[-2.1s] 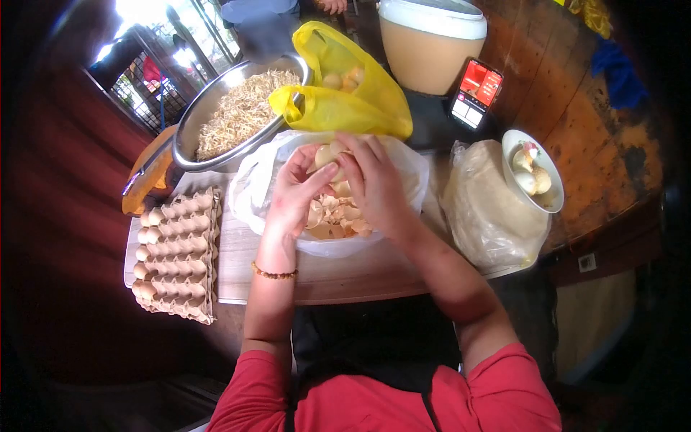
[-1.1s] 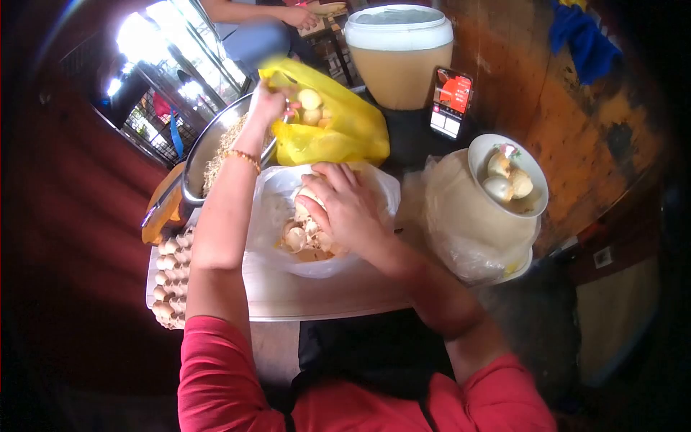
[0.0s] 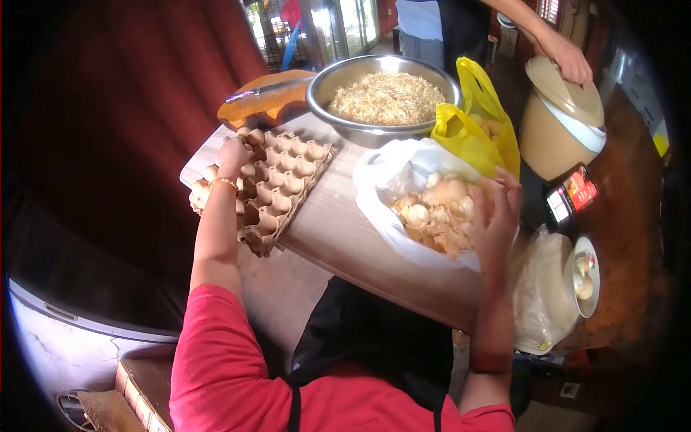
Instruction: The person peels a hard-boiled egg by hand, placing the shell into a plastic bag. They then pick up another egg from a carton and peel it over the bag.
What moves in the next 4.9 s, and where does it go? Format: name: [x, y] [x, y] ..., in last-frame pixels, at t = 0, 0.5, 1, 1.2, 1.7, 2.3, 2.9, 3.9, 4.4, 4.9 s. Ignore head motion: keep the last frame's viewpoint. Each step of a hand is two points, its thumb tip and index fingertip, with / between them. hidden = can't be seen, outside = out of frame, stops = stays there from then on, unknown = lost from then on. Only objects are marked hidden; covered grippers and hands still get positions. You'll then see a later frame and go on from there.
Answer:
hard-boiled egg: hidden [343, 219] [475, 186] [480, 185] [468, 184] [464, 186] [462, 184] [466, 191] [469, 187] [478, 188]
left hand: [251, 150]/[244, 141] [342, 226]/[336, 206] [468, 182]/[475, 177] [470, 179]/[478, 175] [461, 183]/[468, 176] [462, 186]/[466, 176] [459, 179]/[463, 175] [462, 196]/[468, 174] [466, 201]/[463, 174] [476, 204]/[474, 177]
right hand: [479, 189]/[484, 178] [477, 191]/[483, 185] [458, 206]/[483, 163] [470, 199]/[490, 165] [466, 197]/[476, 166] [471, 193]/[476, 170] [474, 194]/[478, 182] [484, 187]/[481, 185] [474, 184]/[475, 174] [500, 186]/[490, 180]

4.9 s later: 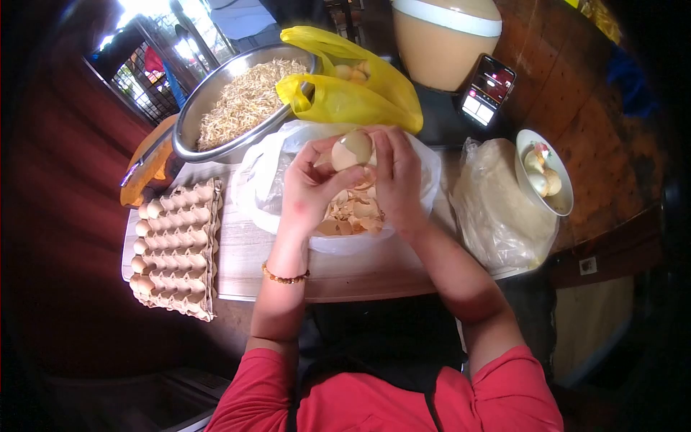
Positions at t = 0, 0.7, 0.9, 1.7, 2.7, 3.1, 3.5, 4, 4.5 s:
hard-boiled egg: [351, 151] [347, 149] [348, 147] [356, 148] [338, 150] [338, 156] [343, 145] [341, 158] [347, 159]
left hand: [361, 168]/[347, 137] [354, 159]/[337, 140] [347, 157]/[338, 138] [348, 158]/[346, 136] [338, 153]/[341, 138] [333, 151]/[341, 142] [347, 163]/[334, 119] [344, 155]/[343, 138] [348, 163]/[344, 137]
right hand: [381, 131]/[368, 131] [362, 139]/[359, 133] [369, 139]/[363, 133] [380, 134]/[372, 131] [350, 149]/[352, 134] [368, 140]/[365, 136] [358, 141]/[354, 125] [352, 152]/[347, 133] [367, 140]/[358, 129]

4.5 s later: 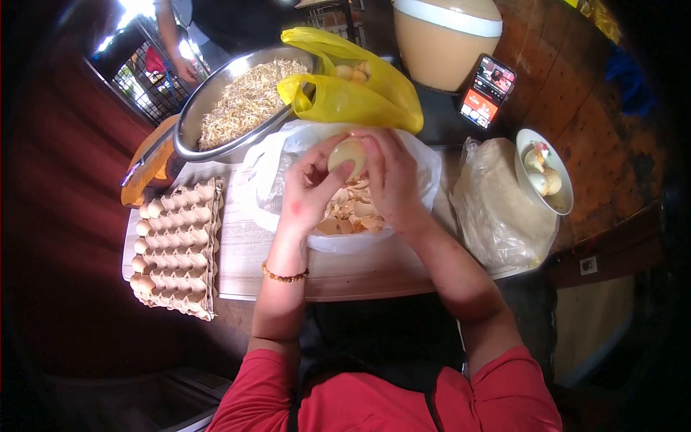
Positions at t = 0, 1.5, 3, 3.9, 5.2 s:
hard-boiled egg: [348, 158] [345, 156] [333, 148] [329, 147] [308, 38]
left hand: [348, 161]/[345, 136] [346, 159]/[344, 144] [313, 147]/[327, 131] [315, 143]/[329, 135] [315, 47]/[310, 29]
right hand: [367, 139]/[358, 128] [362, 143]/[361, 134] [373, 136]/[370, 139] [362, 147]/[358, 131] [347, 162]/[345, 142]

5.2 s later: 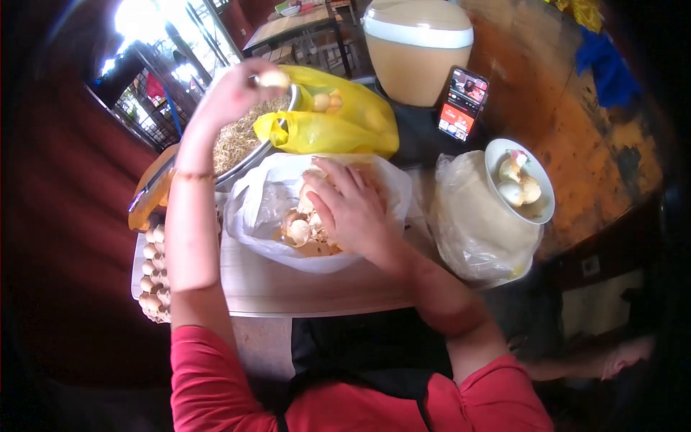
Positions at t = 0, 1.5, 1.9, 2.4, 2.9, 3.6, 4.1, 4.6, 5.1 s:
hard-boiled egg: [160, 232] hidden [136, 236] [248, 244] [318, 179] [304, 188] [316, 180] stops
left hand: [279, 88]/[276, 71] [165, 234]/[152, 228] [148, 233]/[124, 226] [248, 251]/[242, 224] [301, 176]/[317, 168] [292, 189]/[301, 173] [317, 199]/[310, 178] [306, 196]/[311, 179] [307, 193]/[309, 174]
right hand: [314, 192]/[311, 175] [316, 190]/[324, 183] [319, 186]/[324, 180] [290, 232]/[275, 198] [318, 192]/[315, 150] [323, 175]/[321, 163] [317, 179]/[321, 157] [342, 162]/[338, 161] [330, 168]/[328, 162]

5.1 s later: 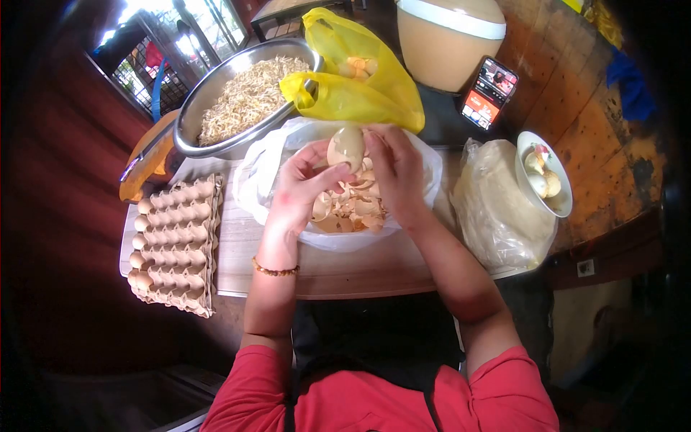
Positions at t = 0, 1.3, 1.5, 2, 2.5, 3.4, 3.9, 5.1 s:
left hand: [340, 161]/[341, 141] [348, 166]/[347, 141] [338, 164]/[342, 140] [346, 164]/[339, 144] [346, 163]/[344, 145] [348, 163]/[349, 141] [324, 154]/[335, 140] [355, 171]/[348, 133]
right hand: [370, 136]/[367, 129] [370, 137]/[371, 134] [374, 133]/[373, 130] [361, 143]/[360, 136] [368, 141]/[365, 137] [356, 142]/[355, 128] [351, 151]/[346, 134] [362, 141]/[358, 128]

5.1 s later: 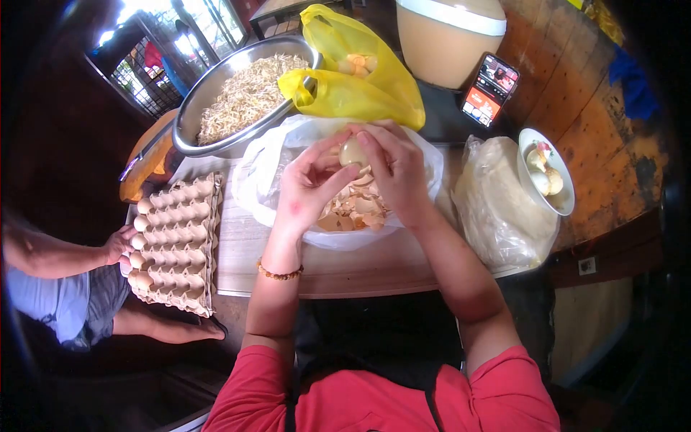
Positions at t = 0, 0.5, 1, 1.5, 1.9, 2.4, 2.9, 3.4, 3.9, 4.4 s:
hard-boiled egg: [355, 152] [353, 157] [313, 144] [334, 155] [335, 167] [304, 69] [397, 53] hidden hidden hidden
white plastic bag of eggshells: [340, 190] [340, 190] [340, 190] [340, 190] [340, 190] [340, 190] [340, 190] [340, 190] [344, 191] [301, 218]
left hand: [356, 169]/[347, 131] [356, 168]/[346, 137] [291, 142]/[308, 127] [317, 149]/[333, 142] [313, 152]/[331, 146] [279, 49]/[294, 43] [348, 21]/[328, 6] [336, 193]/[334, 165] [334, 253]/[335, 238] [196, 235]/[184, 216]
right hand: [362, 139]/[358, 125] [372, 132]/[367, 121] [349, 150]/[348, 131] [344, 162]/[351, 136] [368, 143]/[367, 137] [354, 157]/[355, 141] [382, 138]/[383, 131] [431, 169]/[453, 142] [460, 148]/[457, 126] [430, 137]/[432, 106]

